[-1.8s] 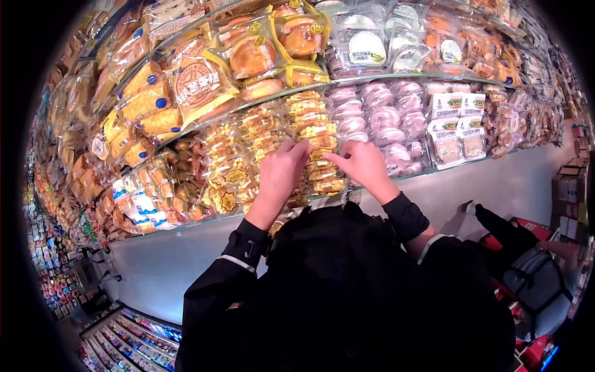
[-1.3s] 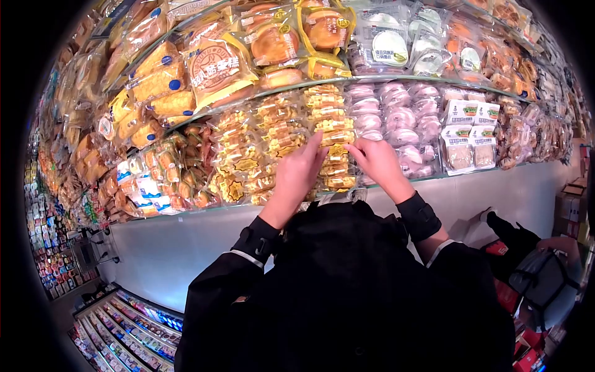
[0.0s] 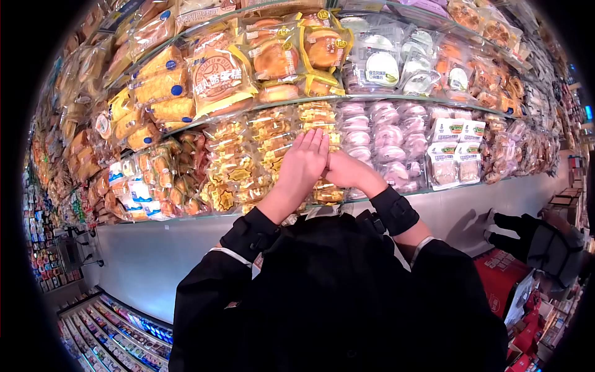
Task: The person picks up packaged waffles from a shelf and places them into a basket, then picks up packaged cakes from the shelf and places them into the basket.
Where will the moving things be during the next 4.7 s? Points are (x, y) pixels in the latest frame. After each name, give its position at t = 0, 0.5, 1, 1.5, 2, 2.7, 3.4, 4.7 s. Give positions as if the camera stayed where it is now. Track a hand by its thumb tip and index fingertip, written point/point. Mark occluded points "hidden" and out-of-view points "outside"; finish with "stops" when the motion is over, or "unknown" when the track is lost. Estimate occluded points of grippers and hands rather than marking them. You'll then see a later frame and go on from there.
bunch of yellow packaged waffles: hidden hidden hidden hidden hidden (273, 264) (277, 262) (334, 313)
left hand: (317, 154)/(324, 131) (320, 154)/(326, 136) (322, 156)/(329, 136) (303, 303)/(299, 296) (305, 352)/(301, 349) (278, 272)/(276, 272) (278, 268)/(278, 275) (268, 318)/(269, 305)
right hand: (321, 170)/(320, 169) (320, 173)/(320, 168) (350, 237)/(344, 223) (359, 277)/(352, 267) (318, 306)/(312, 299) (271, 252)/(272, 244) (277, 266)/(274, 250) (343, 326)/(332, 312)

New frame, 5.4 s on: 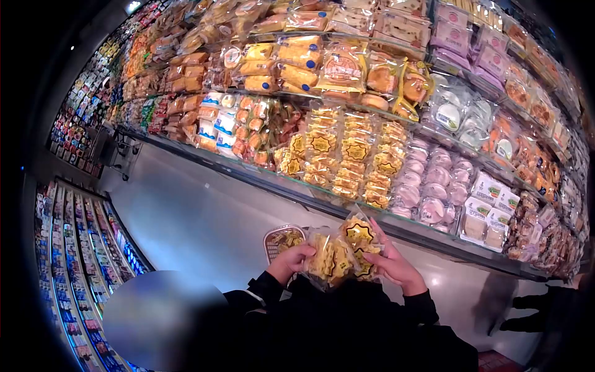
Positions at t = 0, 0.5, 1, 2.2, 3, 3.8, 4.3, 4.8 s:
bunch of yellow packaged waffles: (330, 258) (276, 166) (290, 150) (289, 157) stops
yellow packaged waffle: (363, 244) (330, 182) (344, 182) (312, 158) (312, 153) (317, 156) stops
yellow packaged waffle: hidden hidden hidden hidden hidden (269, 141) (345, 162) (357, 167)
left hand: (309, 249)/(330, 243) (258, 159)/(269, 157) (294, 151)/(271, 127) (311, 151)/(305, 143) (282, 144)/(271, 132) (263, 144)/(253, 131) (327, 176)/(322, 167) (349, 175)/(342, 165)
right hand: (364, 254)/(372, 219) (333, 175)/(337, 166) (345, 186)/(354, 181) (313, 161)/(316, 163) (311, 157)/(314, 163) (339, 184)/(337, 184) (343, 172)/(350, 159) (358, 183)/(362, 174)

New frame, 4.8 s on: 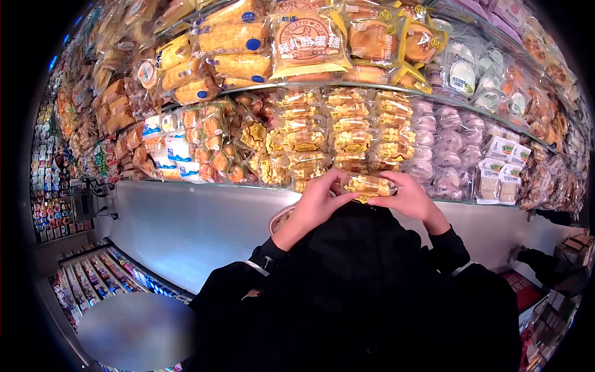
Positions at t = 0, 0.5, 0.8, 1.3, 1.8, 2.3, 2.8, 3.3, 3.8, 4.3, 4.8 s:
yellow packaged waffle: (366, 185) (347, 170) (349, 169) (338, 173) (338, 173) hidden hidden hidden hidden hidden hidden
yellow packaged waffle: hidden hidden hidden hidden (245, 176) (383, 208) (396, 187) (392, 174) (381, 169) hidden hidden
yellow packaged waffle: hidden hidden hidden hidden hidden hidden hidden hidden hidden (259, 166) (254, 182)
left hand: (356, 194)/(344, 181) (333, 166)/(322, 158) (317, 164)/(311, 161) (278, 174)/(272, 169) (243, 177)/(236, 170) (357, 199)/(358, 186) (387, 173)/(387, 154) (358, 166)/(358, 143) (349, 179)/(355, 149) (270, 174)/(251, 167) (243, 191)/(236, 186)
right hand: (371, 201)/(371, 181) (352, 172)/(352, 169) (349, 172)/(350, 172) (346, 193)/(346, 193) (325, 224)/(321, 207) (385, 216)/(379, 197) (399, 196)/(400, 184) (391, 185)/(392, 186) (380, 180)/(384, 177) (345, 220)/(346, 220) (290, 211)/(272, 181)

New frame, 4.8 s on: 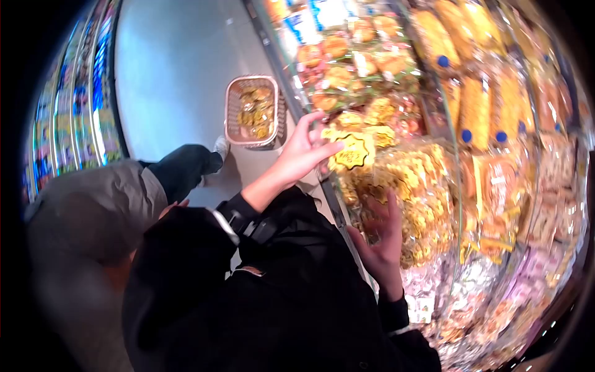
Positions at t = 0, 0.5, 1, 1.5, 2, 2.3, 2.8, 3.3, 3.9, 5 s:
yellow packaged waffle: (351, 151) (355, 251) (360, 229) (380, 203) (373, 194) stops
yellow packaged waffle: hidden hidden hidden hidden hidden (377, 140) (381, 141) (338, 179) (374, 262) (380, 231)
left hand: (338, 143)/(327, 120) (367, 231)/(357, 231) (351, 235)/(367, 219) (370, 194)/(379, 177) (364, 182)/(373, 162) (332, 143)/(335, 133) (394, 118)/(407, 119) (337, 178)/(331, 166) (367, 253)/(387, 226) (385, 196)/(388, 188)
right hand: (356, 225)/(381, 192) (356, 262)/(372, 242) (364, 268)/(381, 254) (360, 220)/(362, 208) (369, 196)/(362, 187) (364, 209)/(357, 195) (354, 248)/(346, 235) (359, 267)/(358, 254) (374, 277)/(390, 263) (381, 233)/(375, 227)

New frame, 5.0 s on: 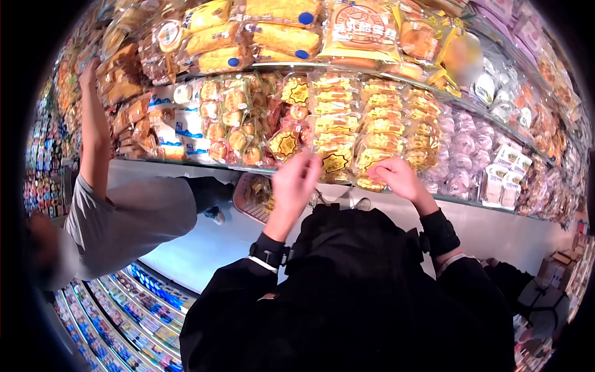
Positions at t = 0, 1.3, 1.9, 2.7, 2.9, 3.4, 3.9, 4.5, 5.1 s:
yellow packaged waffle: (284, 144) (411, 197) (425, 181) (414, 176) (415, 177) (413, 179) (416, 170) (416, 170) hidden
left hand: (318, 157)/(312, 151) (402, 202)/(392, 188) (417, 194)/(409, 163) (408, 175)/(401, 162) (388, 171)/(382, 167) (375, 187)/(372, 180) (265, 237)/(259, 229) (233, 233)/(231, 225) (238, 194)/(238, 184)
right hand: (374, 168)/(369, 170) (404, 234)/(398, 220) (442, 192)/(448, 177) (412, 182)/(413, 183) (414, 183)/(417, 186) (415, 185)/(415, 189) (337, 234)/(333, 222) (279, 124)/(309, 114) (281, 126)/(290, 123)

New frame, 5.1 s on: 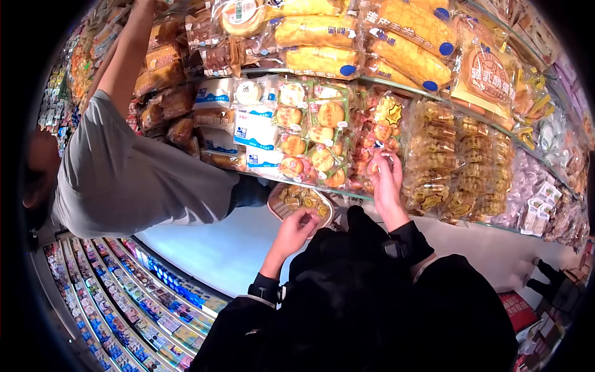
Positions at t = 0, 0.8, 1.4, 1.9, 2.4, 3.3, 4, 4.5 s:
small round cake in red-trimmed wrapper: (292, 166) (290, 168) (284, 166) (323, 216) (346, 231) (307, 231) (303, 228) (302, 226)
small round cake in red-trimmed wrapper: hidden hidden (367, 170) (368, 185) (347, 225) (306, 227) (303, 225) (302, 222)
left hand: (318, 220)/(316, 208) (286, 172)/(289, 175) (272, 166)/(276, 157) (315, 198)/(323, 199) (346, 216)/(354, 210) (299, 214)/(309, 210) (296, 211)/(306, 211) (295, 211)/(305, 208)
right hand: (380, 152)/(384, 148) (366, 178)/(369, 164) (364, 176)/(370, 163) (385, 178)/(386, 168) (355, 207)/(352, 200) (377, 178)/(378, 175) (377, 153)/(387, 149) (374, 156)/(379, 146)

